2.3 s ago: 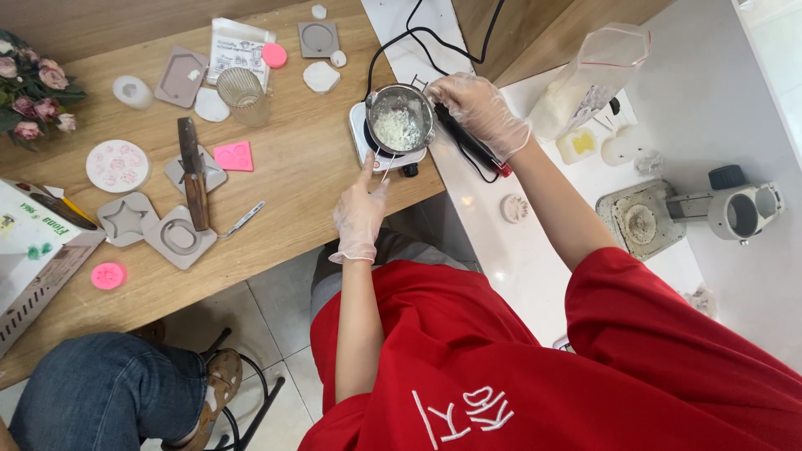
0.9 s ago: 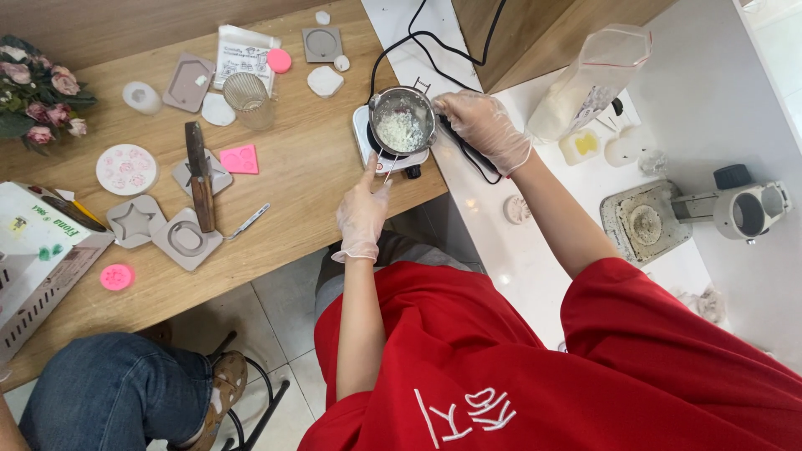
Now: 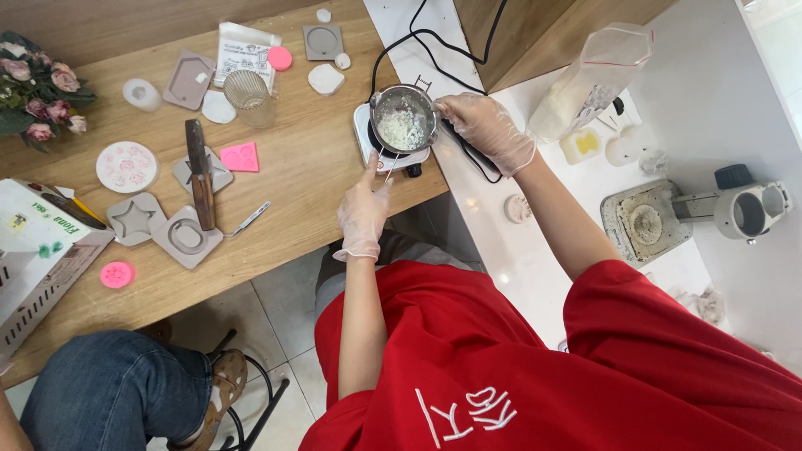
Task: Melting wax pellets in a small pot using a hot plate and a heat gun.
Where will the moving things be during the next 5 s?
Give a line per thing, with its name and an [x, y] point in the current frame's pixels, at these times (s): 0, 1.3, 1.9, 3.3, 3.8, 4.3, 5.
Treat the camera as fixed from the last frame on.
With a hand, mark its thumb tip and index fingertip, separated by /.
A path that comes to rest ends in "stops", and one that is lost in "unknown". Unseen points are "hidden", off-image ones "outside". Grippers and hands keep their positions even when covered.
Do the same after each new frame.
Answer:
small gold stirring spoon: [435, 114] [435, 125] [422, 109] [401, 131] [411, 126] [407, 121] [431, 129]
right hand: [440, 108]/[435, 110] [444, 120]/[436, 121] [433, 105]/[423, 109] [412, 127]/[405, 128] [434, 93]/[422, 101] [415, 106]/[407, 112] [436, 116]/[432, 120]

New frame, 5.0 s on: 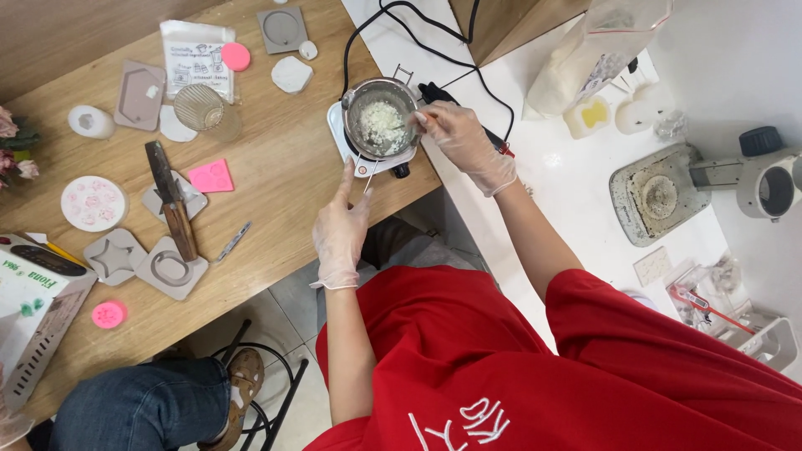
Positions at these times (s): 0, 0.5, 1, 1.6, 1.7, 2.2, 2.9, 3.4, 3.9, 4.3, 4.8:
small gold stirring spoon: [415, 119] [418, 123] [412, 136] [400, 137] [401, 125] [409, 118] [406, 124] [403, 117] [424, 123] stops
black heat gun with red nozzle: [461, 118] [461, 118] [461, 118] [461, 118] [461, 118] [461, 118] [461, 118] [461, 118] [466, 127] [474, 135] [575, 213]
left hand: [372, 192]/[352, 161] [371, 191]/[353, 159] [369, 195]/[352, 161] [368, 195]/[349, 162] [367, 196]/[349, 162] [367, 195]/[348, 162] [371, 198]/[350, 164] [371, 202]/[337, 166] [342, 233]/[287, 204] [357, 265]/[308, 232] [531, 249]/[483, 179]
right hand: [414, 116]/[410, 121] [418, 117]/[418, 130] [415, 128]/[414, 133] [402, 131]/[399, 139] [409, 116]/[407, 122] [409, 108]/[409, 114] [415, 110]/[404, 117] [425, 104]/[414, 103] [476, 150]/[489, 108] [484, 146]/[485, 134] [569, 215]/[551, 199]

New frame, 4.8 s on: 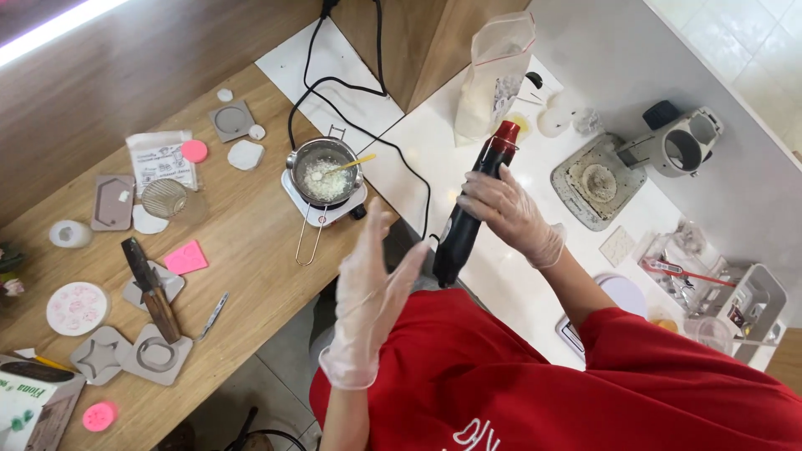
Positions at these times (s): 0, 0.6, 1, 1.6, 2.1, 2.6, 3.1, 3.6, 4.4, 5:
small gold stirring spoon: [348, 165] [348, 165] [348, 165] [348, 165] [348, 165] [348, 165] [348, 165] [326, 171] [287, 175] [282, 194]
black heat gun with red nozzle: [476, 203] [461, 161] [445, 152] [456, 169] [455, 170] [447, 156] [462, 143] [494, 104] [416, 120] [358, 128]
left hand: [431, 241]/[377, 193] [515, 149]/[490, 154] [508, 137]/[492, 132] [489, 171]/[437, 121] [421, 157]/[427, 162] [421, 154]/[417, 152] [430, 144]/[430, 149] [379, 176]/[364, 146] [281, 181]/[273, 171] [268, 201]/[263, 193]
right hand: [476, 207]/[456, 197] [566, 282]/[577, 260] [524, 187]/[503, 162] [559, 139]/[526, 152] [514, 162]/[500, 128] [546, 130]/[505, 119] [476, 129]/[479, 118] [519, 96]/[509, 96] [384, 122]/[399, 101] [323, 144]/[341, 128]

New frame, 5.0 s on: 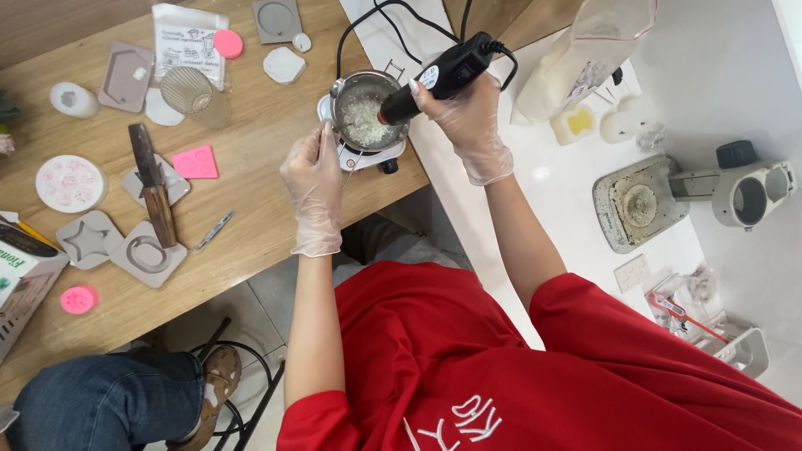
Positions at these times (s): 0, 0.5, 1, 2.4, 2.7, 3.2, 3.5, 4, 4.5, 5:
small gold stirring spoon: [341, 128] [342, 126] hidden hidden [346, 119] [352, 121] [352, 125] [357, 126] stops
black heat gun with red nozzle: [436, 79] [430, 80] [427, 73] [422, 64] [426, 72] [431, 72] [440, 72] stops
left hand: [331, 132]/[327, 122] [332, 130]/[330, 122] [328, 127]/[322, 116] [322, 123]/[325, 121] [328, 121]/[325, 116] [337, 118]/[335, 111] [336, 119]/[335, 114] [339, 120]/[335, 114] [349, 135]/[350, 115] [347, 145]/[347, 127]
right hand: [413, 87]/[436, 75] [403, 93]/[421, 66] [402, 83]/[424, 67] [396, 79]/[418, 62] [402, 83]/[424, 74] [406, 84]/[428, 70] [415, 80]/[441, 78] [415, 82]/[440, 82] [419, 82]/[446, 79] [414, 79]/[438, 79]

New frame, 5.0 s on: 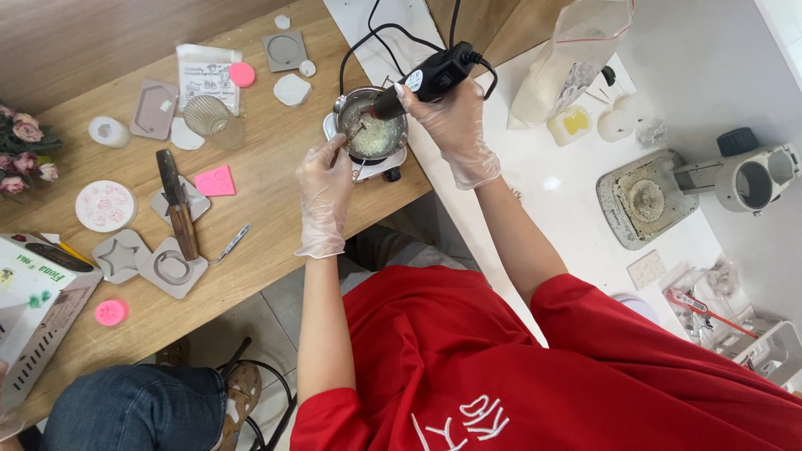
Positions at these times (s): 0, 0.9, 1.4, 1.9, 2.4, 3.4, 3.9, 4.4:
black heat gun with red nozzle: [424, 83] [437, 92] [432, 91] [431, 90] [430, 90] [433, 90] [427, 80] [402, 70]
left hand: [343, 155]/[343, 138] [336, 137]/[336, 136] [336, 134]/[337, 135] [331, 138]/[338, 135] [330, 136]/[333, 134] [328, 136]/[334, 135] [335, 133]/[332, 124] [334, 134]/[331, 125]
right hand: [398, 89]/[421, 88] [416, 99]/[436, 90] [412, 99]/[434, 89] [410, 94]/[435, 88] [411, 95]/[437, 87] [412, 98]/[435, 88] [403, 90]/[426, 79] [381, 89]/[400, 69]

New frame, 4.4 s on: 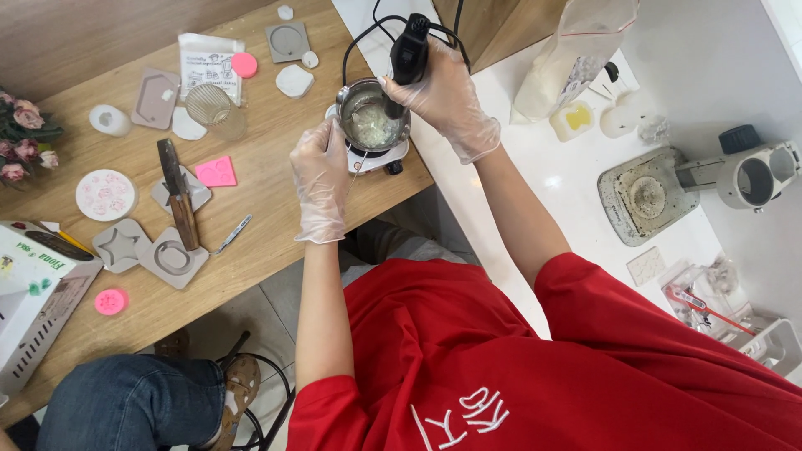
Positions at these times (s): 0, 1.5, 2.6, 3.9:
black heat gun with red nozzle: [406, 64] [409, 66] [423, 75] [448, 81]
right hand: [385, 83]/[404, 62] [386, 83]/[404, 58] [396, 83]/[414, 60] [494, 57]/[477, 52]

